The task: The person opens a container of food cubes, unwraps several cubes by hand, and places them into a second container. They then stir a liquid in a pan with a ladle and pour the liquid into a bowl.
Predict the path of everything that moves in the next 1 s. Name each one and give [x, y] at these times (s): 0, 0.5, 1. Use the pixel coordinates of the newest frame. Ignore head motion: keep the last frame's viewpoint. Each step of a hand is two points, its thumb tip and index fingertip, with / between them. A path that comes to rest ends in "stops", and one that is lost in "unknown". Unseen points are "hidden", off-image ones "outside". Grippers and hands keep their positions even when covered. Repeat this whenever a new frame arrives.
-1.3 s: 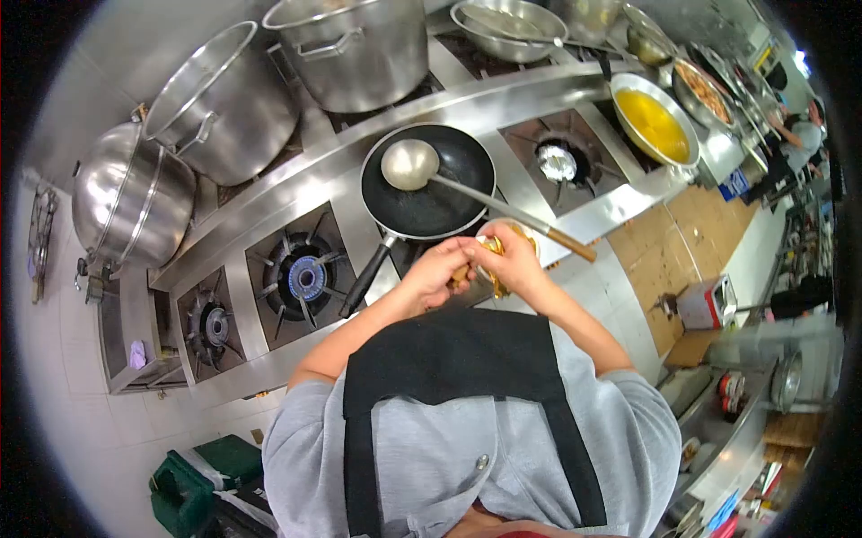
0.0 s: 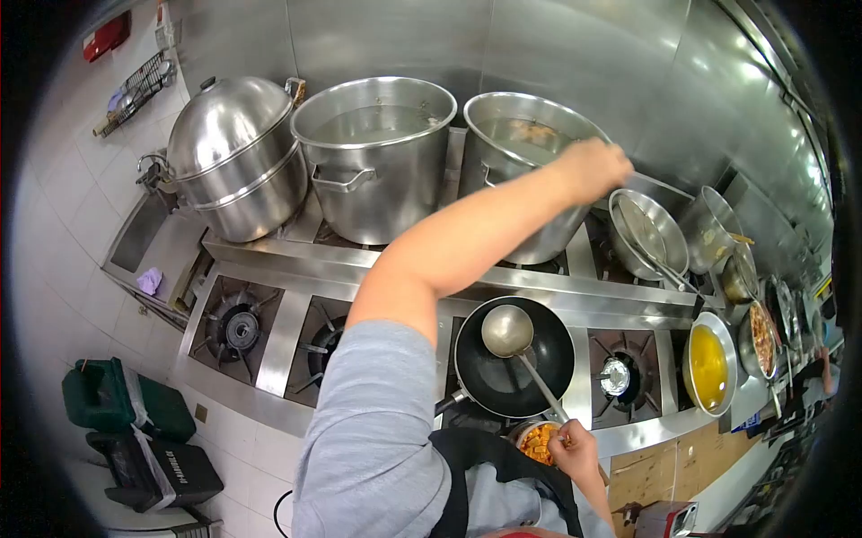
yellow foil cube wrapper: [563, 438] [570, 453] [602, 458]
left hand: [612, 185]/[615, 176] [556, 162]/[547, 145] [682, 314]/[688, 296]
right hand: [553, 436]/[564, 439] [559, 449]/[569, 450] [618, 444]/[620, 448]

